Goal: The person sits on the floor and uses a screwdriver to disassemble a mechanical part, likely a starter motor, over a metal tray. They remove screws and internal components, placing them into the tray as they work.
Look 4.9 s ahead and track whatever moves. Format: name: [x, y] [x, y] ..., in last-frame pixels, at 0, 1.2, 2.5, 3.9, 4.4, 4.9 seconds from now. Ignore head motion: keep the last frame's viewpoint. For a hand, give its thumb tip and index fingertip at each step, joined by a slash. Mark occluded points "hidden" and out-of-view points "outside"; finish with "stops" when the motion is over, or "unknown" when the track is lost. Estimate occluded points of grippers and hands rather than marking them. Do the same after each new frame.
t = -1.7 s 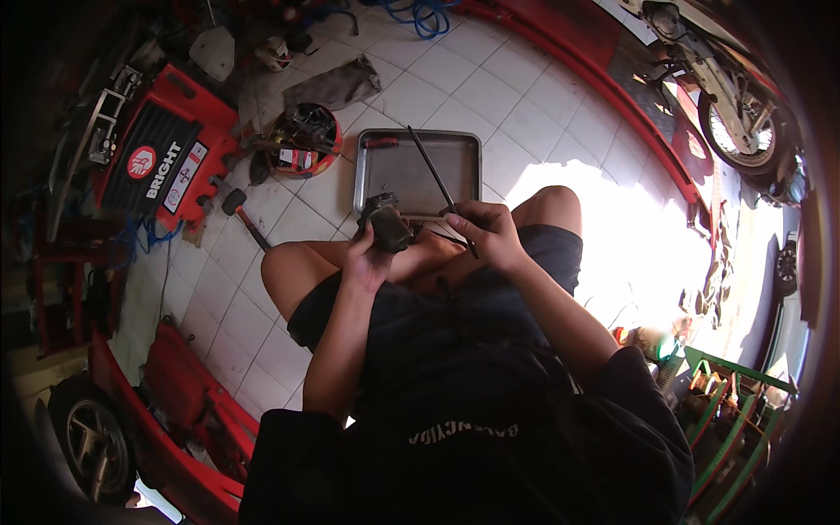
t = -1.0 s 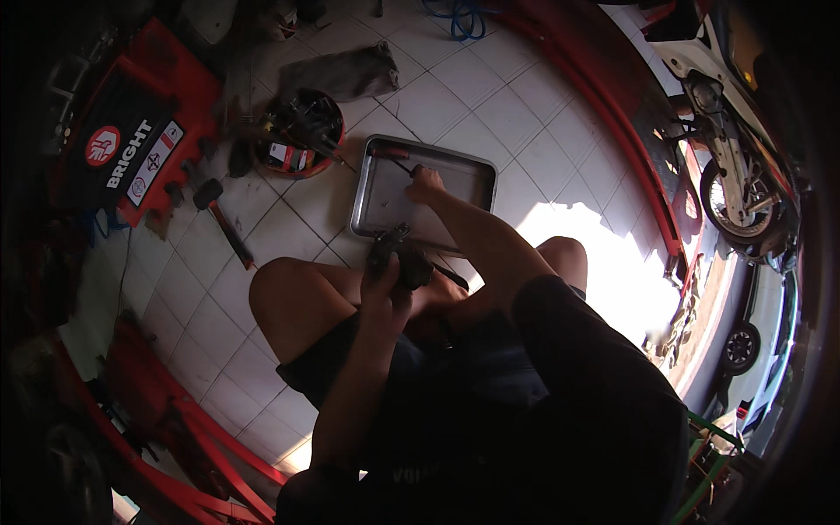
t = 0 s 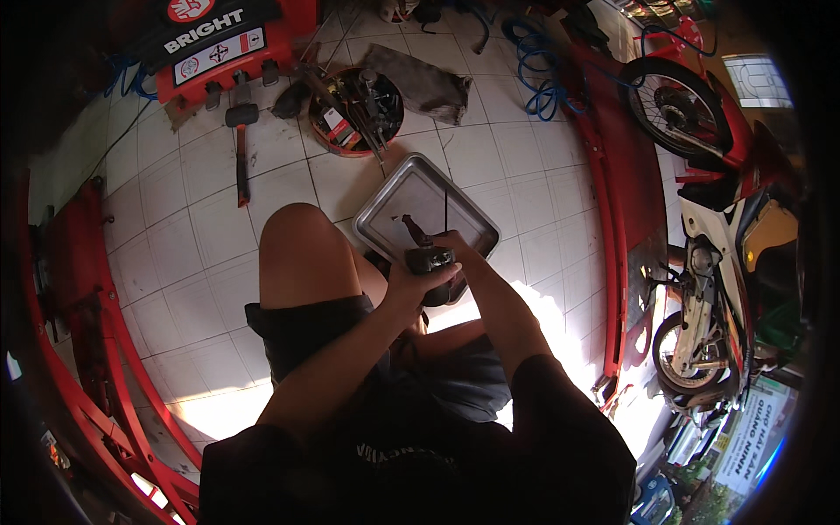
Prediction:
black starter motor: [430, 266] [399, 263] [400, 349] [392, 366] [396, 367] [411, 345]
long thin metal screwdriver shaft: [446, 223] [444, 227] [539, 299] [505, 312] [522, 332] [495, 268]
red screwdriver handle: [415, 230] [414, 228] [462, 363] [463, 384] [478, 412] [460, 348]
left hand: [453, 268]/[447, 256] [419, 257]/[408, 246] [402, 368]/[421, 341] [382, 396]/[411, 365] [392, 395]/[419, 364] [411, 370]/[430, 339]
right hand: [426, 243]/[426, 245] [420, 225]/[414, 230] [533, 297]/[511, 291] [482, 330]/[461, 323] [563, 308]/[539, 325] [450, 327]/[460, 288]

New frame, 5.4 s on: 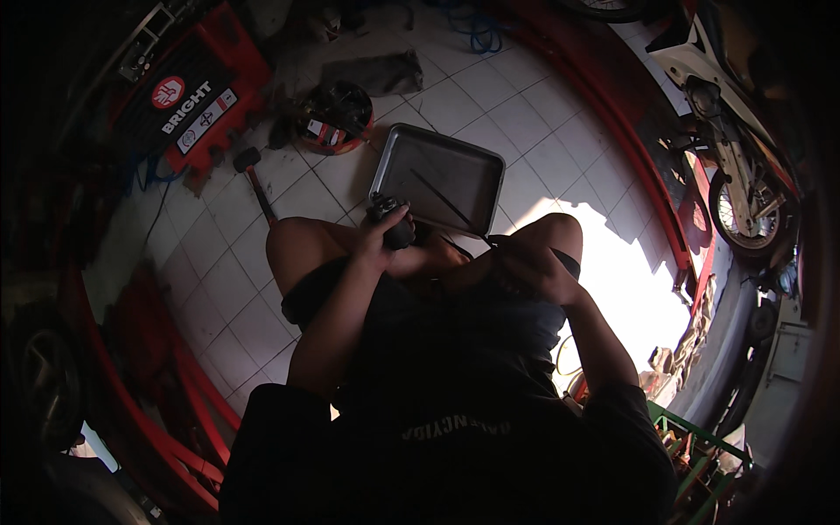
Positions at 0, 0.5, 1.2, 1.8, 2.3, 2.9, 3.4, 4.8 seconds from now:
long thin metal screwdriver shaft: [453, 207] [455, 249] [440, 259] [437, 262] [432, 266] [428, 262] [424, 259] hidden
red screwdriver handle: [518, 262] [510, 286] [486, 295] [483, 298] [474, 305] [470, 305] [468, 306] hidden
left hand: [401, 212]/[401, 203] [364, 195]/[397, 196] [362, 199]/[394, 201] [360, 200]/[389, 200] [360, 199]/[387, 199] [352, 194]/[381, 197] [359, 194]/[385, 196] [365, 196]/[395, 205]
right hand: [510, 270]/[496, 244] [508, 289]/[493, 261] [477, 291]/[465, 265] [473, 291]/[460, 272] [466, 293]/[457, 278] [450, 274]/[440, 285] [436, 270]/[432, 269] [430, 276]/[426, 256]

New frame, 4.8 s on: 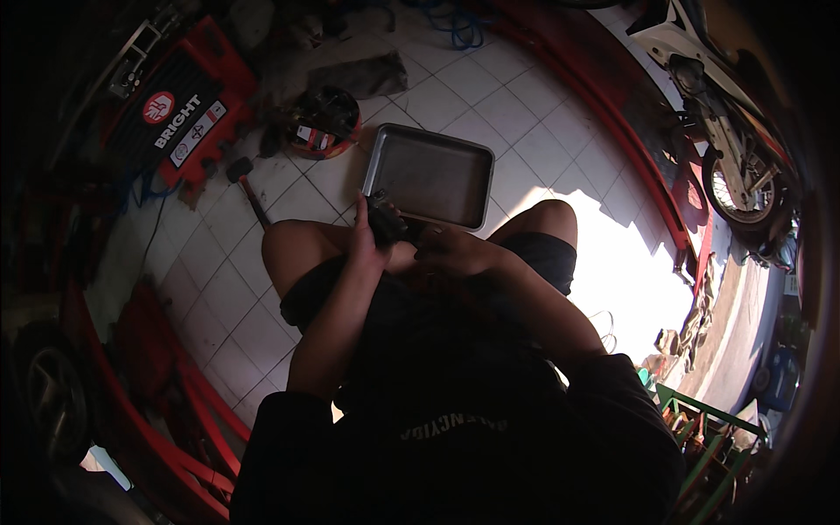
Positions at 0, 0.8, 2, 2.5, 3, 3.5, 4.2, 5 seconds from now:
red screwdriver handle: hidden hidden [469, 277] [440, 272] [436, 268] [438, 270] hidden hidden
right hand: [424, 269]/[419, 250] [422, 266]/[424, 244] [413, 216]/[416, 206] [392, 213]/[400, 206] [395, 212]/[400, 205] [396, 211]/[403, 207] [390, 213]/[398, 210] [385, 212]/[397, 208]

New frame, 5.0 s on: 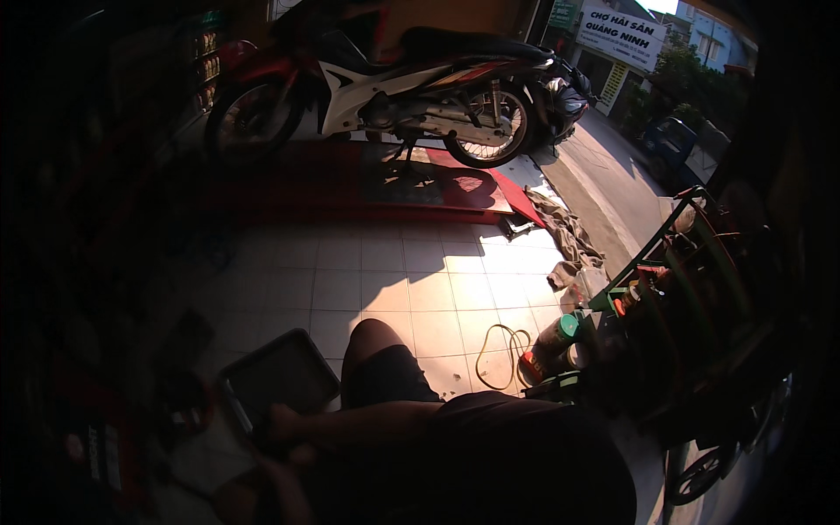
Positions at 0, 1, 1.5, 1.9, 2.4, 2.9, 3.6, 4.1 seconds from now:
black starter motor: [266, 440] [264, 440] [263, 439] [262, 439] [265, 440] [280, 433] stops
left hand: [245, 439]/[256, 427] [243, 436]/[258, 422] [241, 438]/[255, 425] [241, 437]/[257, 424] [242, 438]/[259, 426] [251, 432]/[265, 422] [254, 424]/[266, 416] [250, 425]/[261, 416]

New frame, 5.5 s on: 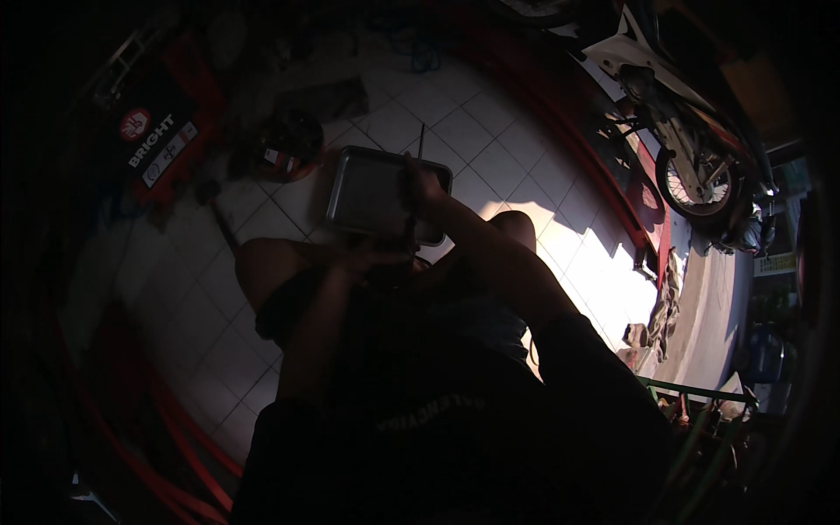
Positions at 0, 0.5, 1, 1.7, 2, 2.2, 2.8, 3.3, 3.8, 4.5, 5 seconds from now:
black starter motor: [385, 266] [377, 263] [365, 257] [360, 251] [366, 249] [362, 244] [356, 233] [365, 236] [370, 233] [356, 240] [359, 240]
long thin metal screwdriver shaft: [419, 168] [427, 208] [433, 199] hidden hidden hidden hidden hidden hidden hidden hidden
red screwdriver handle: [409, 232] [400, 234] [401, 206] [421, 204] [426, 196] stops
left hand: [405, 258]/[407, 241] [388, 250]/[397, 244] [368, 224]/[380, 234] [358, 218]/[368, 226] [355, 220]/[373, 228] [352, 216]/[370, 222] [331, 215]/[359, 206] [338, 217]/[361, 210] [340, 219]/[363, 211] [328, 215]/[358, 216] [331, 211]/[358, 217]
right hand: [409, 150]/[412, 173] [405, 200]/[402, 207] [414, 201]/[414, 205] [419, 216]/[417, 225] [427, 217]/[422, 223] [427, 201]/[421, 201] [403, 237]/[392, 241] [396, 261]/[382, 264] [397, 265]/[384, 265] [390, 264]/[382, 265] [388, 272]/[385, 268]

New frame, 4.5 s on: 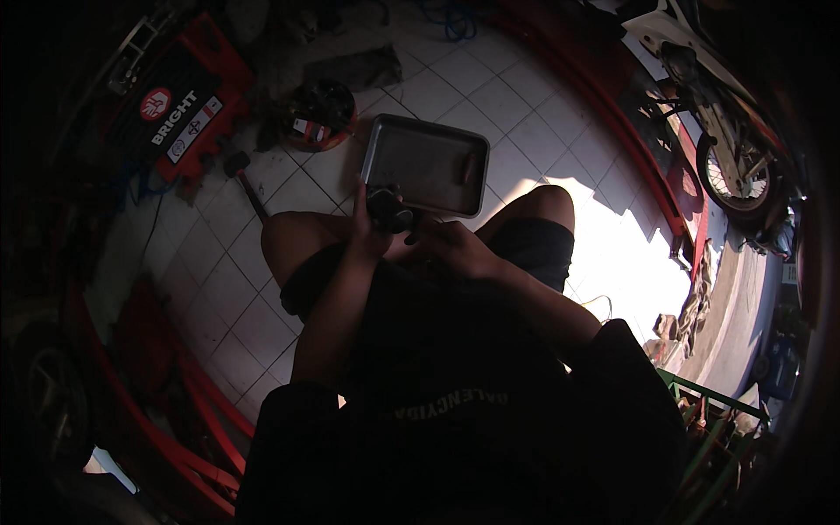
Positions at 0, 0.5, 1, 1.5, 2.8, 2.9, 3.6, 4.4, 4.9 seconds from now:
right hand: [422, 237]/[414, 238] [420, 246]/[417, 241] [422, 250]/[418, 223] [423, 236]/[420, 229] [426, 225]/[421, 229] [425, 226]/[421, 229] [418, 220]/[414, 217] [420, 226]/[418, 232] [426, 235]/[419, 229]

